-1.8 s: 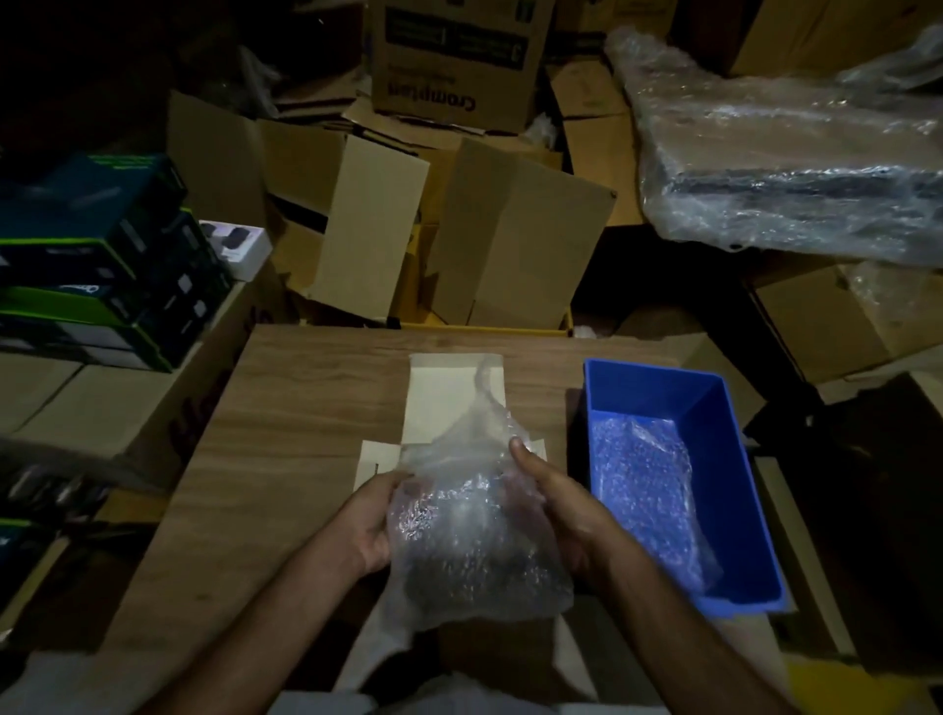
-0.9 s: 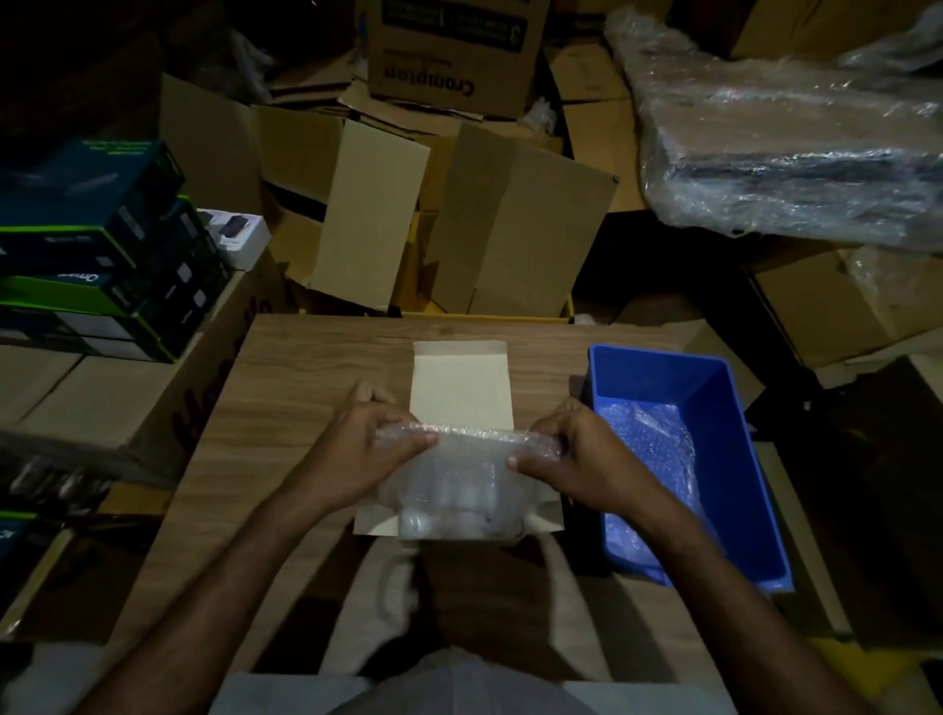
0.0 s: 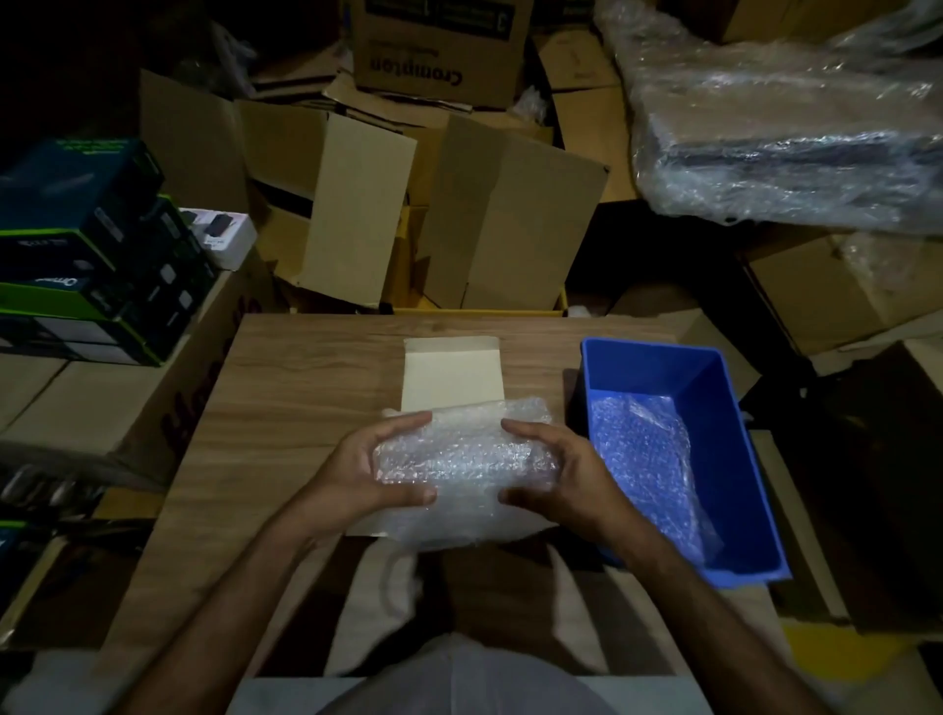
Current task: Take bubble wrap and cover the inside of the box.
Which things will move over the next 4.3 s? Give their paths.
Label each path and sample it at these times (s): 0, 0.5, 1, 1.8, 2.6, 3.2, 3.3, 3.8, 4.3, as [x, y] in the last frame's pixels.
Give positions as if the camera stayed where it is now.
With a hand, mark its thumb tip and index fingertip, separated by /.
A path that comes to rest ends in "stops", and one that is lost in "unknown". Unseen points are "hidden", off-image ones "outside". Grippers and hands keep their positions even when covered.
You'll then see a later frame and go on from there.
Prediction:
clear bubble wrap sheet: [464, 472] [471, 483] [460, 513] [456, 495] [451, 477] stops
left hand: [435, 499]/[434, 424] [428, 456]/[425, 463] [425, 530]/[424, 494] [418, 498]/[413, 465] [432, 502]/[430, 418] [460, 520]/[439, 440] [459, 519]/[438, 439] [426, 516]/[441, 436] [443, 507]/[439, 441]
right hand: [499, 496]/[502, 425] [511, 453]/[507, 448] [506, 508]/[509, 470] [503, 507]/[504, 458] [486, 493]/[485, 430] [471, 504]/[479, 436] [470, 505]/[478, 436] [473, 522]/[472, 440] [480, 522]/[478, 440]

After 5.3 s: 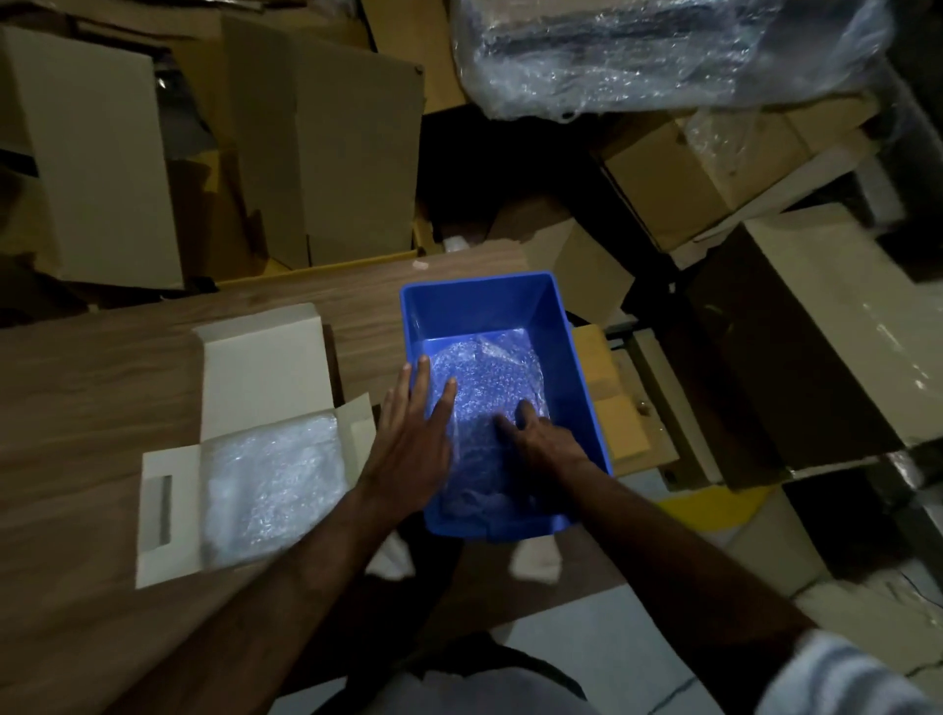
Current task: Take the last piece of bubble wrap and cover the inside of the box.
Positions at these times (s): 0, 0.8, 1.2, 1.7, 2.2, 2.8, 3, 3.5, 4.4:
clear bubble wrap sheet: [486, 413] [480, 437] [387, 446] [157, 527] [212, 522] [215, 537] [213, 525] [242, 514] [265, 483]
left hand: [445, 435]/[449, 388] [443, 468]/[435, 376] [314, 391]/[331, 342] [91, 470]/[113, 461] [149, 494]/[167, 494] [130, 537]/[128, 467] [143, 535]/[139, 503] [159, 521]/[143, 473] [269, 523]/[231, 450]
right hand: [513, 440]/[495, 411] [498, 410]/[492, 390] [407, 407]/[399, 382] [189, 440]/[181, 469] [234, 468]/[245, 457] [276, 505]/[279, 440] [289, 498]/[289, 437] [296, 450]/[311, 440] [286, 512]/[295, 441]

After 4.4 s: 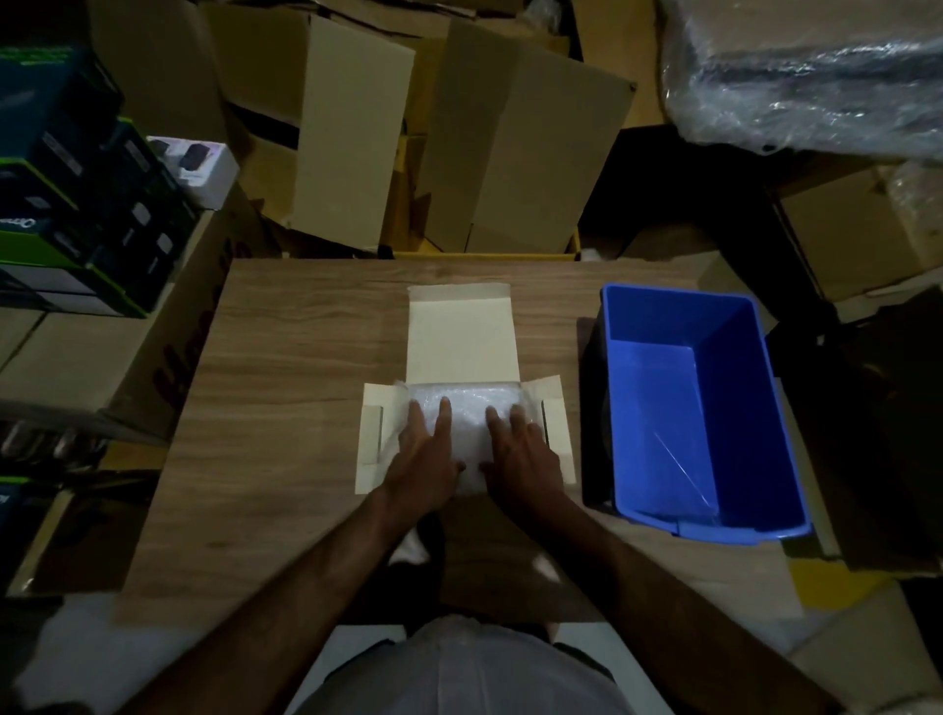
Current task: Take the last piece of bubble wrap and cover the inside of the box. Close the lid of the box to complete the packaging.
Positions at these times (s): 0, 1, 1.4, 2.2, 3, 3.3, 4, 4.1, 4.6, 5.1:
small cardboard box with hinged lid: [464, 416] [464, 416] [464, 416] [464, 416] [465, 425] [462, 424] [463, 418] [465, 417] [465, 409] [457, 444]
left hand: [461, 468]/[440, 397] [432, 442]/[441, 396] [464, 450]/[450, 391] [471, 481]/[445, 395] [413, 436]/[400, 392] [424, 445]/[410, 386] [437, 429]/[442, 387] [442, 406]/[446, 358] [451, 328]/[419, 247] [435, 413]/[440, 367]
right hand: [481, 462]/[496, 402] [504, 465]/[488, 385] [492, 447]/[485, 384] [473, 477]/[482, 399] [492, 453]/[522, 392] [478, 460]/[497, 395] [485, 441]/[491, 382] [482, 419]/[490, 361] [483, 347]/[504, 261] [493, 423]/[488, 364]

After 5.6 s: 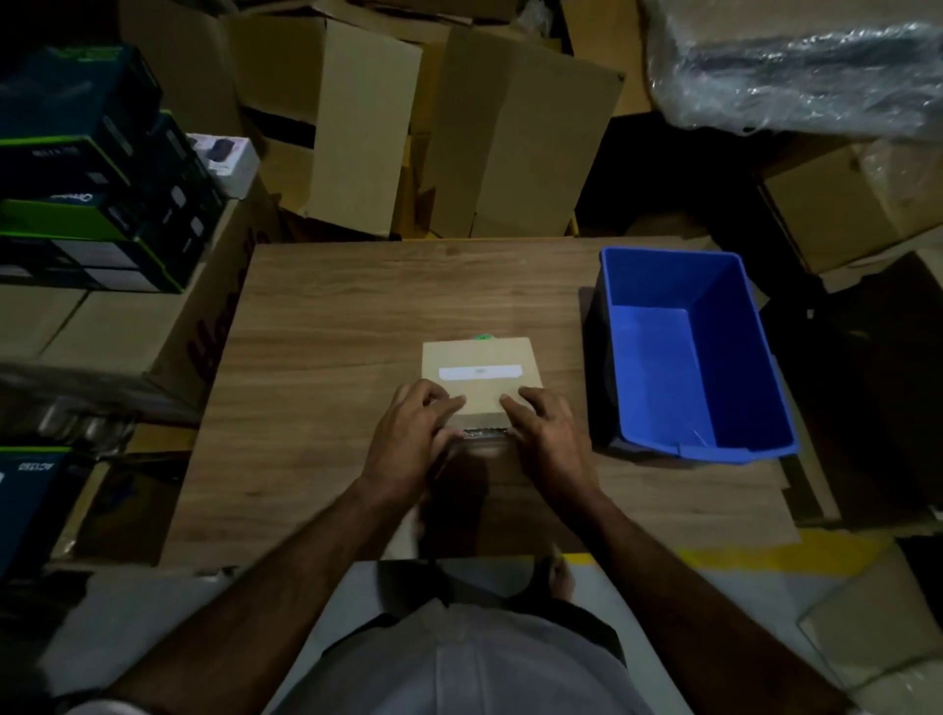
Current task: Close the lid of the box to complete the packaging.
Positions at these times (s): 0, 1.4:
small cardboard box with hinged lid: [480, 388] [475, 350]
left hand: [457, 427]/[461, 396] [457, 404]/[450, 366]
right hand: [514, 444]/[505, 398] [504, 409]/[500, 367]

